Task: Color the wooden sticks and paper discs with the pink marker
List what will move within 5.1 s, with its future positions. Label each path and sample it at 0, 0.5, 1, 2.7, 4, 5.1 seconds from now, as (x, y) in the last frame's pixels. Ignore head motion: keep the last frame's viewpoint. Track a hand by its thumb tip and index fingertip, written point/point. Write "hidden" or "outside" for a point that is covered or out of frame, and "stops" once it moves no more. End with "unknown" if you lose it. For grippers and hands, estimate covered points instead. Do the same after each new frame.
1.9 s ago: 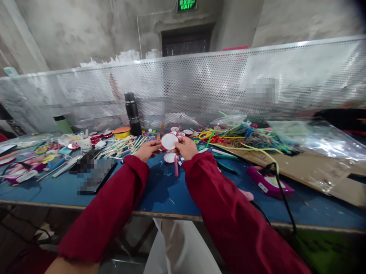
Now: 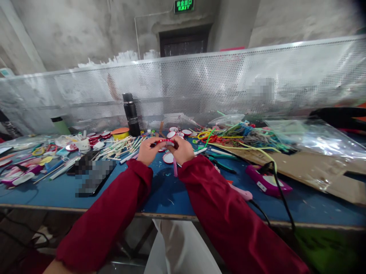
white paper disc with red rim: (164, 142) (163, 149) (162, 150) (165, 144) (162, 145) (161, 147)
right hand: (168, 145)/(169, 144) (166, 145)/(167, 147) (164, 147)/(165, 148) (168, 144)/(167, 143) (169, 141)/(164, 137) (166, 145)/(166, 144)

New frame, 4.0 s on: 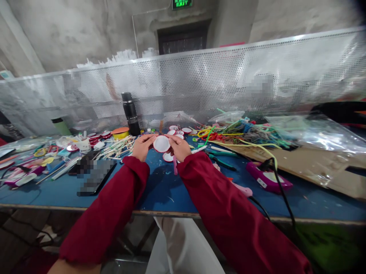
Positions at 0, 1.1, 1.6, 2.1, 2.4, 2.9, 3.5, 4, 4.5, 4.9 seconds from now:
left hand: (157, 137)/(158, 135) (159, 138)/(158, 138) (159, 140)/(157, 140) (160, 140)/(158, 140) (166, 150)/(165, 134) (166, 154)/(166, 136) (165, 154)/(166, 136) (164, 154)/(167, 138) (164, 154)/(167, 139) (162, 142)/(163, 136)
right hand: (168, 140)/(164, 135) (166, 143)/(166, 143) (164, 145)/(164, 146) (164, 146)/(163, 146) (169, 142)/(168, 142) stops

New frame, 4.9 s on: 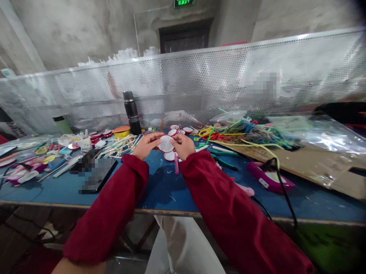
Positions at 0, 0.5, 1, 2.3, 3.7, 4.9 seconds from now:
left hand: (164, 141)/(165, 135) (161, 139)/(159, 139) unknown

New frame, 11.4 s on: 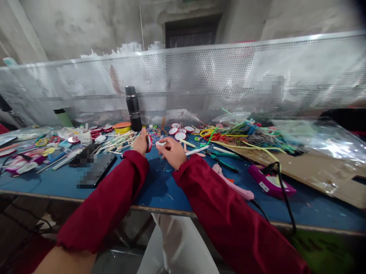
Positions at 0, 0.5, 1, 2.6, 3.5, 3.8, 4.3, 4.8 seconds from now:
white paper disc with red rim: hidden (163, 137) (149, 165) stops
right hand: (155, 146)/(157, 145) (166, 143)/(168, 132) (150, 176)/(154, 155) (151, 176)/(153, 153) (153, 173)/(155, 154) (153, 174)/(155, 154) (152, 173)/(154, 158) (155, 162)/(156, 166)

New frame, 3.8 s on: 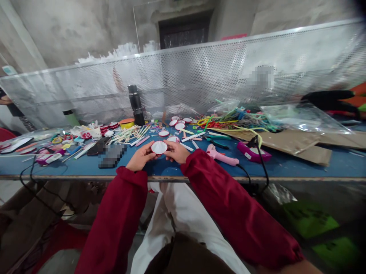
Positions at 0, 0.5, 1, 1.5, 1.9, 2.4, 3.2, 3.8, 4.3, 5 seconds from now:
white paper disc with red rim: (160, 148) (159, 147) (159, 147) (159, 147) (159, 148) (160, 148) (159, 146) (160, 147) (160, 147) (156, 156)
left hand: (157, 154)/(156, 140) (158, 153)/(157, 142) (154, 147)/(156, 147) (157, 147)/(156, 146) (157, 148)/(156, 147) (158, 149)/(157, 149) (158, 153)/(151, 151) (158, 154)/(150, 153) (160, 154)/(152, 147) (159, 152)/(155, 150)
right hand: (161, 153)/(161, 140) (160, 152)/(160, 143) (162, 144)/(163, 147) (161, 145)/(164, 148) (161, 146)/(164, 149) (161, 148)/(164, 148) (164, 150)/(169, 147) (168, 145)/(170, 144) (164, 147)/(167, 146) (159, 154)/(163, 152)

